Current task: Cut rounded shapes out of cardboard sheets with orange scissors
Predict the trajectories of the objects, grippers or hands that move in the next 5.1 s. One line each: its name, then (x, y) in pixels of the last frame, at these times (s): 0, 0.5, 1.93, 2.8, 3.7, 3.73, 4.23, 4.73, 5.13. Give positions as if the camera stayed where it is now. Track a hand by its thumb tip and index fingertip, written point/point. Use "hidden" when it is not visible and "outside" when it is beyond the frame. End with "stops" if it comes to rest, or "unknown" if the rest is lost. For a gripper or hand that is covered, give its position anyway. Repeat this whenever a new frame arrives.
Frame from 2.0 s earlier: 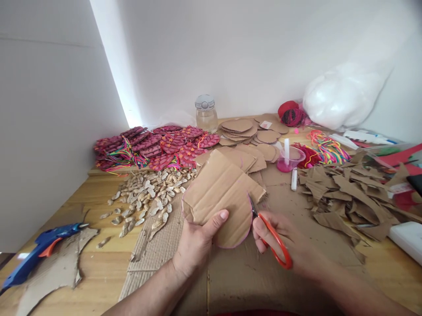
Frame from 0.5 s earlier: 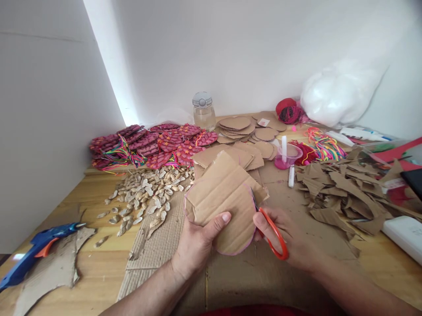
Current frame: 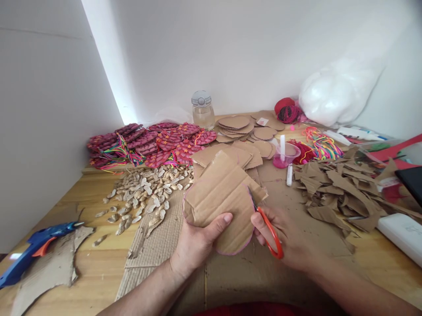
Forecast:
orange-handled scissors: (264, 226) (264, 225) (266, 216) hidden (280, 209) (290, 199) (281, 200) (375, 167) (370, 164)
rounded cardboard piece with pink outline: (222, 204) (221, 204) (218, 202) (225, 206) (208, 192) (211, 194) (229, 210) (230, 216) (228, 209)
narrow cardboard offcut strip: hidden hidden hidden hidden hidden hidden (265, 191) (358, 165) (354, 163)
left hand: (227, 213)/(202, 184) (227, 212)/(203, 184) (217, 205)/(209, 189) (231, 214)/(214, 189) (211, 199)/(191, 177) (214, 200)/(193, 178) (229, 216)/(210, 186) (237, 226)/(223, 195) (234, 221)/(223, 193)
right hand: (248, 217)/(262, 237) (245, 217)/(261, 235) (256, 211)/(261, 234) unknown

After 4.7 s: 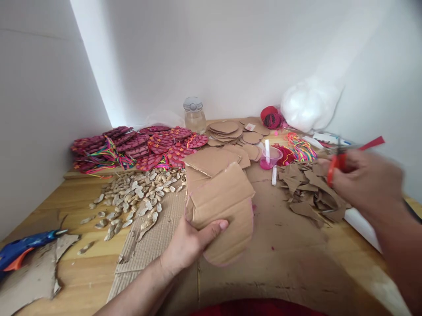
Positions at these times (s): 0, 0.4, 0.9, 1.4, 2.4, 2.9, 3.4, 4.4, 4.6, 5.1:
orange-handled scissors: (337, 164) (334, 162) (265, 193) (267, 197) (269, 196) hidden hidden (246, 212) (247, 213) (259, 208)
rounded cardboard piece with pink outline: (221, 212) (219, 205) (225, 205) (227, 195) (229, 191) (223, 203) (215, 201) (210, 191) stops
left hand: (227, 220)/(214, 193) (225, 215)/(215, 192) (214, 204)/(220, 200) (208, 196)/(209, 211) (211, 198)/(207, 216) (220, 211)/(222, 198) (217, 205)/(216, 189) (213, 201)/(193, 179) (214, 202)/(195, 179) (215, 204)/(202, 181)
right hand: (312, 163)/(325, 172) (317, 163)/(330, 173) (246, 191)/(255, 202) (248, 193)/(250, 198) (251, 192)/(254, 201) unknown

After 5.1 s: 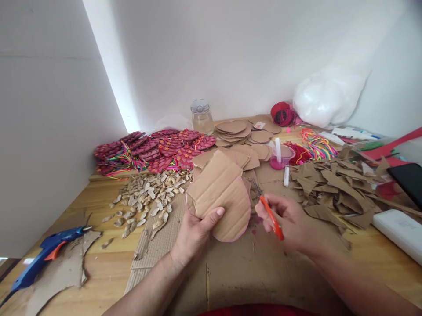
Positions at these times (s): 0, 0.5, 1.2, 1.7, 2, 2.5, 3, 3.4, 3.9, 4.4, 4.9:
orange-handled scissors: (268, 212) (263, 219) (262, 222) (262, 223) (262, 223) (261, 224) (262, 223) (262, 223) (261, 224) (261, 224) (264, 227)
left hand: (222, 207)/(209, 184) (219, 206)/(209, 184) (215, 203)/(207, 185) (216, 203)/(209, 187) (216, 204)/(209, 188) (217, 204)/(210, 189) (217, 205)/(210, 188) (217, 205)/(211, 189) (216, 204)/(212, 187) (216, 204)/(211, 186) (219, 208)/(216, 190)
right hand: (252, 206)/(263, 220) (249, 215)/(259, 230) (248, 215)/(255, 231) (248, 216)/(255, 233) (246, 216)/(256, 233) (248, 218)/(259, 234) (248, 218)/(262, 233) (247, 218)/(267, 234) (247, 218)/(264, 234) (246, 219)/(264, 234) (248, 220)/(265, 238)

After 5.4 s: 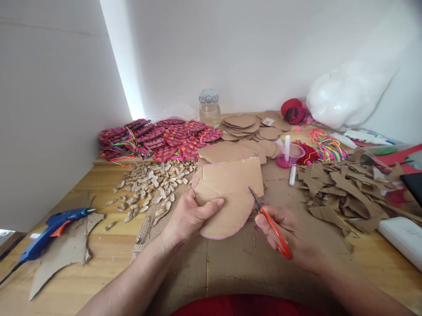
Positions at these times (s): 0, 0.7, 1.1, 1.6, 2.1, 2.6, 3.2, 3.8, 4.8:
left hand: (225, 200)/(219, 179) (226, 202)/(223, 185) (225, 202)/(223, 182) (226, 205)/(225, 186) (226, 205)/(225, 185) (225, 205)/(225, 184) (226, 205)/(226, 184) (227, 209)/(225, 189) (224, 210)/(225, 192)

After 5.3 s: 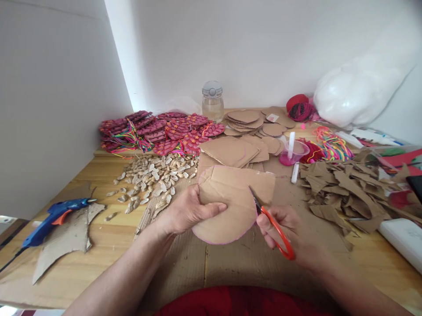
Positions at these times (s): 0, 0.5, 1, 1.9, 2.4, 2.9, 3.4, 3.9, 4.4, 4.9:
orange-handled scissors: (271, 223) (270, 222) (266, 219) (270, 223) (269, 224) (268, 223) (267, 223) (269, 222) (275, 222) (301, 206)
rounded cardboard piece with pink outline: (229, 202) (228, 202) (229, 198) (230, 205) (230, 205) (230, 206) (229, 204) (231, 206) (204, 177) (240, 220)
left hand: (228, 207)/(228, 190) (226, 207)/(227, 189) (224, 198)/(228, 188) (226, 199)/(231, 189) (227, 199)/(230, 192) (226, 199)/(230, 193) (227, 198)/(230, 190) (229, 199)/(231, 192) (202, 173)/(204, 166) (237, 208)/(242, 200)

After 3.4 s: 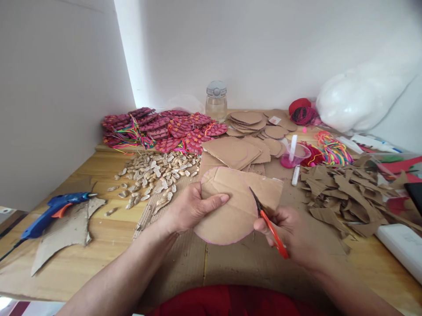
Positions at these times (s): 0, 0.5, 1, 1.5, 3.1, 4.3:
orange-handled scissors: (269, 223) (271, 223) (276, 222) (303, 208) outside (263, 220)
rounded cardboard piece with pink outline: (231, 204) (233, 205) (208, 176) (241, 219) (221, 241) (225, 227)
cardboard corner offcut: hidden hidden hidden (280, 192) (380, 178) hidden
left hand: (230, 197)/(233, 190) (231, 198)/(233, 191) (206, 172)/(207, 165) (239, 207)/(244, 200) (231, 200)/(215, 212) (211, 184)/(219, 202)
right hand: (251, 218)/(269, 235) (253, 220)/(267, 234) (267, 215)/(267, 223) (270, 205)/(259, 191) (402, 176)/outside (242, 218)/(240, 214)

